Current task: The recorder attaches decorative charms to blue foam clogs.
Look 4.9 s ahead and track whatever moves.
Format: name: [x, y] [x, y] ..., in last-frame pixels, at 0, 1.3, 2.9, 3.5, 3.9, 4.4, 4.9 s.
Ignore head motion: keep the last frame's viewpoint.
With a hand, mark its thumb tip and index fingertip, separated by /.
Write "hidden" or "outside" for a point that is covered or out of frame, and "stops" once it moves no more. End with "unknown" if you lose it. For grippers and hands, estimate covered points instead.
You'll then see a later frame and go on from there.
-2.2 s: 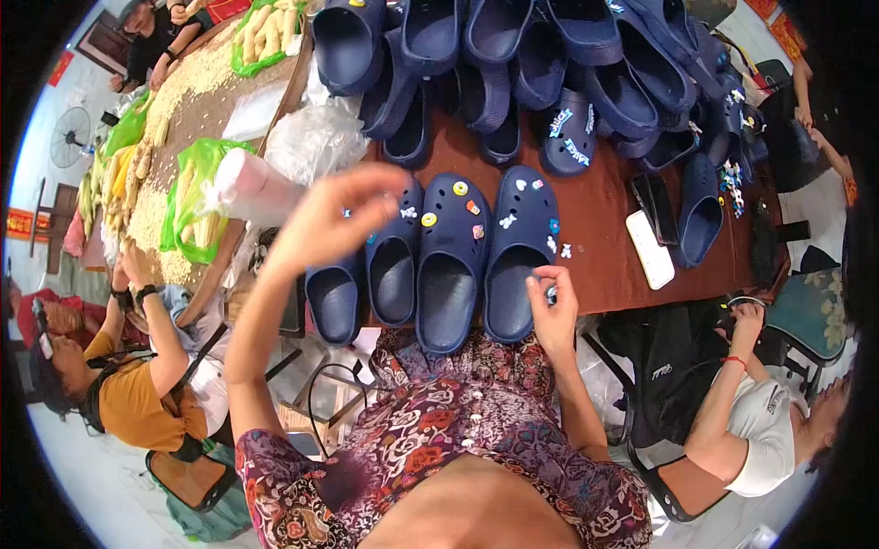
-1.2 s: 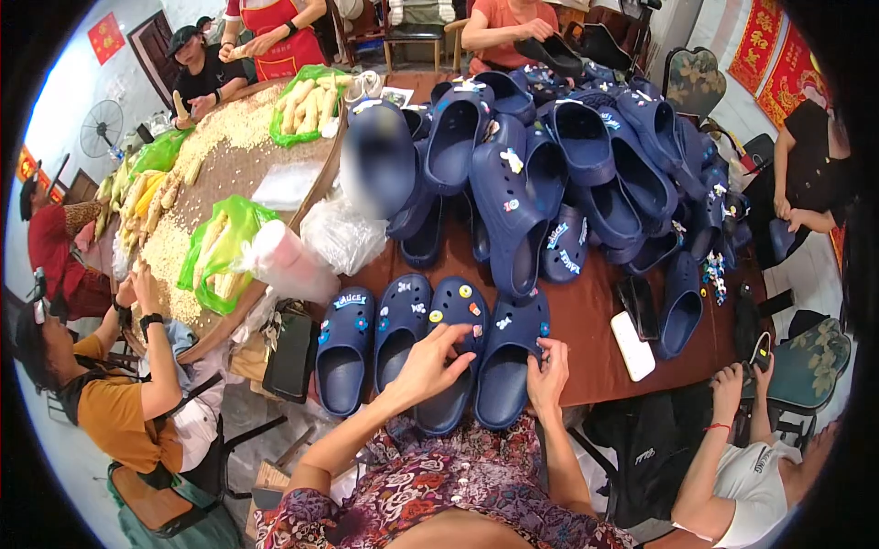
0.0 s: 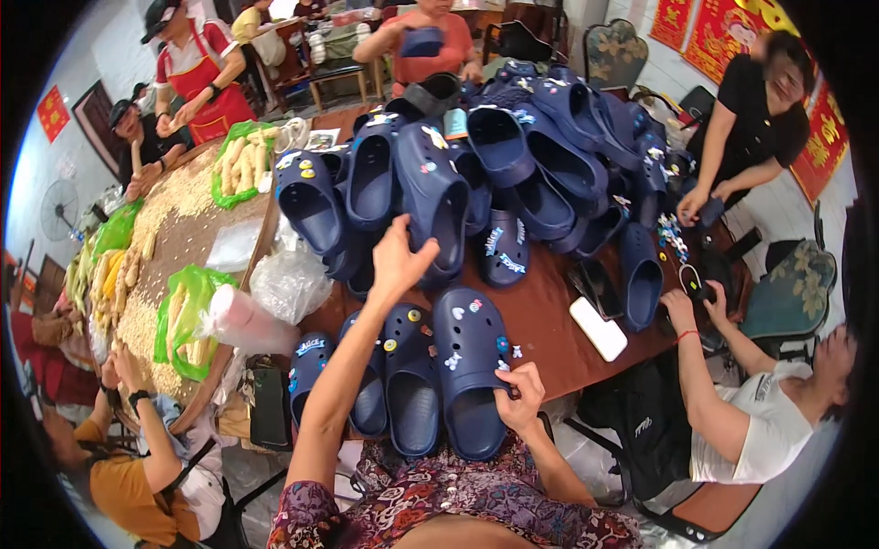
navy clog with rabbit and blue flower charms: [471, 371] [476, 363] [480, 286] [471, 97] [501, 82] [476, 101] [464, 94]
navy clog with white cartoon charms: [433, 192] [428, 154] stops
left hand: [432, 240]/[405, 215] [487, 325]/[480, 279] [433, 323]/[436, 296] [338, 331]/[343, 313] [370, 347]/[376, 331] [343, 374]/[346, 359] [304, 374]/[302, 359]
right hand: [500, 383]/[498, 373] [491, 366]/[497, 356] [496, 355]/[502, 327] [498, 99]/[490, 108] [516, 80]/[512, 92] [474, 83]/[481, 94] [466, 211]/[459, 205]

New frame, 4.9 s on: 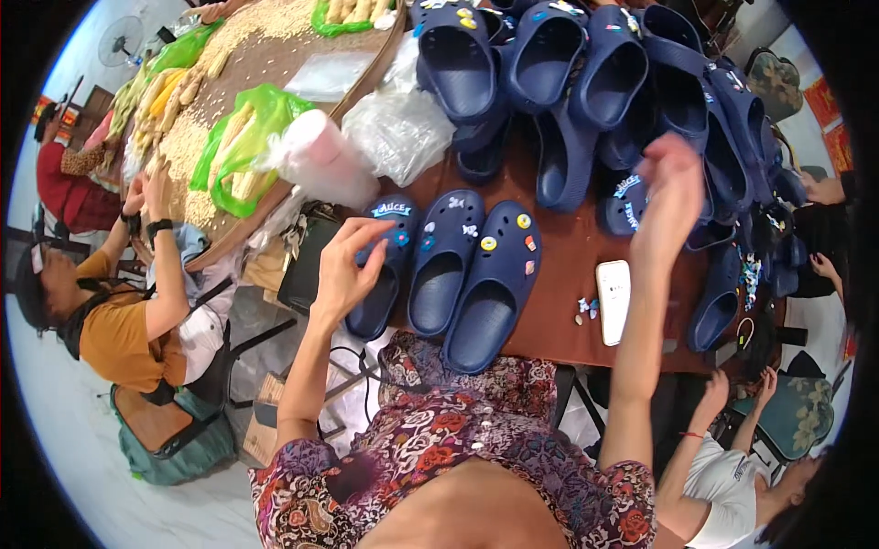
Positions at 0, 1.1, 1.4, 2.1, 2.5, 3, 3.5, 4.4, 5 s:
navy clog with yellow and pink charms: [493, 285] [491, 290] [495, 293] [511, 276] [524, 222] [502, 118] outside [499, 14] [514, 30]
left hand: [383, 243]/[389, 225] [460, 293]/[458, 266] [466, 308]/[459, 269] [483, 351]/[467, 282] [477, 319]/[465, 267] [439, 215]/[435, 179] [451, 9]/[455, 18] [465, 31]/[474, 49] [489, 50]/[468, 56]
right hand: [662, 158]/[654, 147] [501, 326]/[533, 294] [503, 330]/[538, 297] [517, 320]/[550, 287] [528, 273]/[573, 238] [517, 264]/[537, 233] [487, 307]/[493, 288] [483, 312]/[487, 296] [487, 320]/[489, 305]

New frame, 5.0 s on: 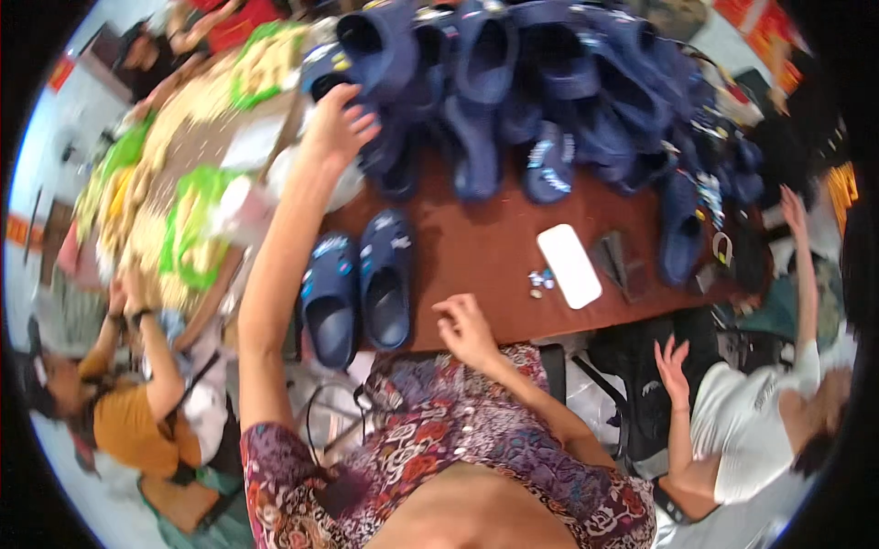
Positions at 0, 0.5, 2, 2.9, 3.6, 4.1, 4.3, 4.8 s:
navy clog with Alice and blue flower charms: [330, 299] [332, 303] [461, 286] [453, 278] [435, 272] [434, 269] [438, 269] [438, 253]
left hand: [354, 85]/[348, 95] [321, 315]/[314, 283] [447, 302]/[432, 256] [433, 301]/[412, 281] [405, 275]/[394, 275] [389, 267]/[384, 274] [383, 269]/[381, 271] [366, 274]/[369, 270]
right hand: [443, 322]/[440, 308] [405, 303]/[422, 270] [490, 302]/[495, 269] [479, 292]/[488, 264] [445, 326]/[468, 298] [461, 314]/[470, 301] [467, 314]/[473, 300] [484, 304]/[487, 281]

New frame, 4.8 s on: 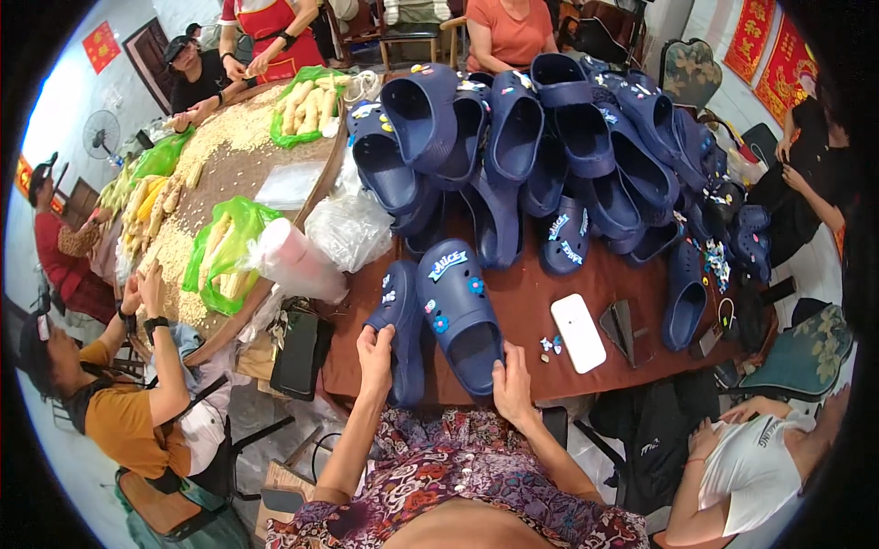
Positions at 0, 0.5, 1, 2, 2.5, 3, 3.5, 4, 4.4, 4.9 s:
navy clog with Alice and blue flower charms: [460, 313] [508, 159] [481, 92] [479, 100] stops
small navy clog with white charms: [398, 327] [403, 332] [388, 324] [428, 322] [434, 333] [423, 328] stops
navy foam clog: [494, 220] [494, 220] [494, 220] [494, 220] [494, 220] [494, 220] [483, 215] [507, 216] [504, 215] [508, 206]
left hand: [391, 325]/[393, 321] [404, 332]/[398, 317] [400, 341]/[395, 333] [440, 351]/[434, 330] [448, 293]/[447, 272] [469, 248]/[470, 236] [454, 222]/[461, 226] [473, 210]/[485, 213] [466, 213]/[475, 220] [461, 222]/[470, 223]
right hand: [498, 363]/[503, 342] [549, 211]/[546, 196] [516, 93]/[509, 103] [533, 125]/[524, 127] [499, 304]/[506, 290] [500, 272]/[521, 246] [478, 250]/[502, 240] [505, 247]/[527, 242] [508, 242]/[524, 239] [512, 231]/[529, 227]

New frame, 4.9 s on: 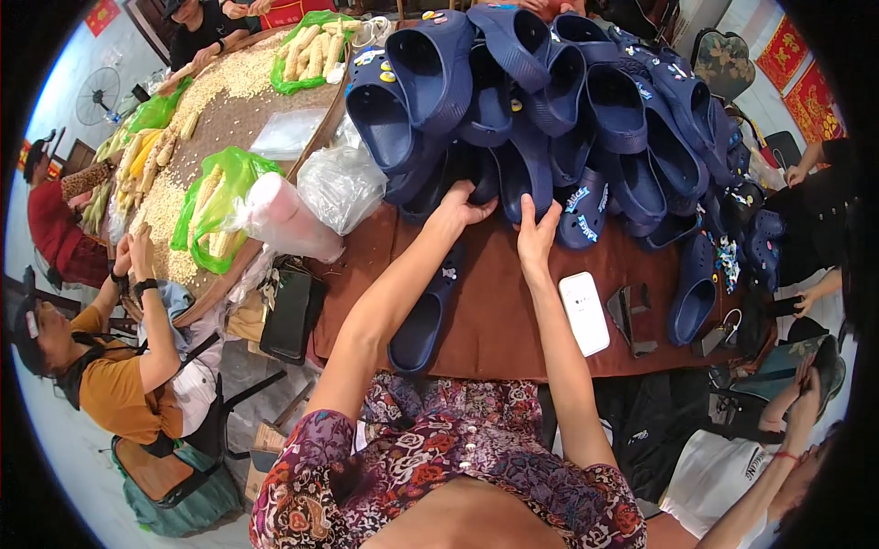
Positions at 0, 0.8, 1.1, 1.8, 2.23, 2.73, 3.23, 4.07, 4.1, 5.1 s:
small navy clog with white charms: [426, 307] [426, 307] [426, 307] [410, 298] [403, 302] [399, 299] [408, 299] [430, 324] stops
navy clog with Alice, flower and yellow charms: [477, 176] [468, 221] [470, 260] [488, 308] [466, 319] [453, 316] stops
navy foam clog: [526, 172] [520, 171] [502, 168] stops
left hand: [470, 181]/[480, 182] [478, 257]/[485, 248] [477, 330]/[453, 298] [427, 295]/[427, 300] [425, 306]/[418, 295] [435, 324]/[411, 299] [435, 329]/[404, 297] [417, 322]/[399, 309] [410, 320]/[395, 309] [505, 204]/[511, 186]
right hand: [525, 197]/[543, 195] [524, 200]/[534, 198] [507, 226]/[525, 227] [506, 319]/[515, 289] [485, 327]/[502, 300] [463, 332]/[489, 301] [494, 337]/[504, 316] [536, 340]/[541, 322] [535, 337]/[541, 319] [545, 189]/[577, 171]

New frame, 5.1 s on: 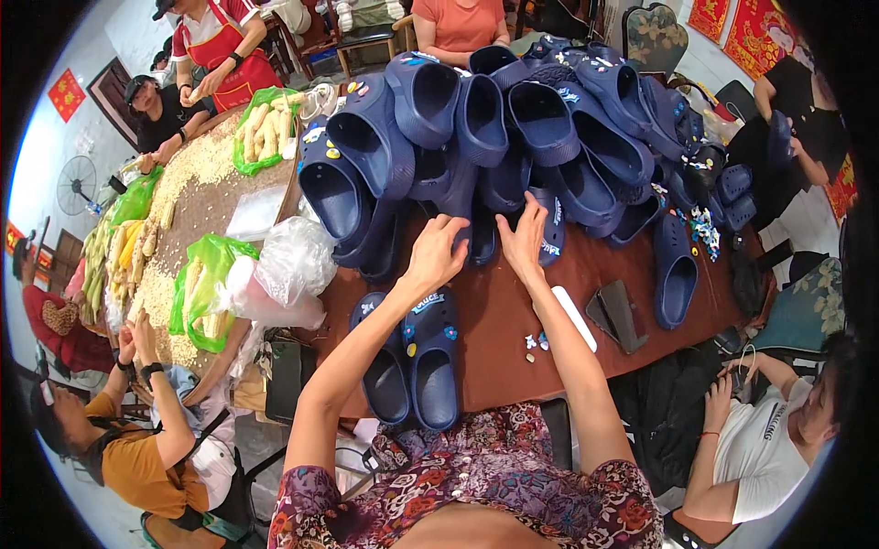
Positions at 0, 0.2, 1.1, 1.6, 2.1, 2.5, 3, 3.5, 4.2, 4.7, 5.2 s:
navy clog with duck charm: [584, 189] [584, 189] [584, 189] [579, 189] [575, 198] [566, 229] [495, 306] [433, 354] [443, 347] [446, 350] [444, 358]
left hand: [463, 242]/[465, 224] [481, 225]/[477, 205] [503, 176]/[493, 186] [499, 183]/[494, 188] [526, 198]/[509, 165] [528, 206]/[520, 183] [489, 323]/[451, 259] [442, 350]/[416, 293] [448, 368]/[438, 332] [446, 372]/[437, 341] [452, 383]/[434, 345]
right hand: [502, 217]/[529, 192] [504, 201]/[522, 200] [524, 189]/[512, 195] [585, 207]/[578, 215] [573, 219]/[570, 217] [561, 283]/[557, 274] [506, 390]/[510, 368] [502, 338]/[495, 334] [490, 317]/[494, 319] [498, 320]/[498, 322] [512, 331]/[510, 325]

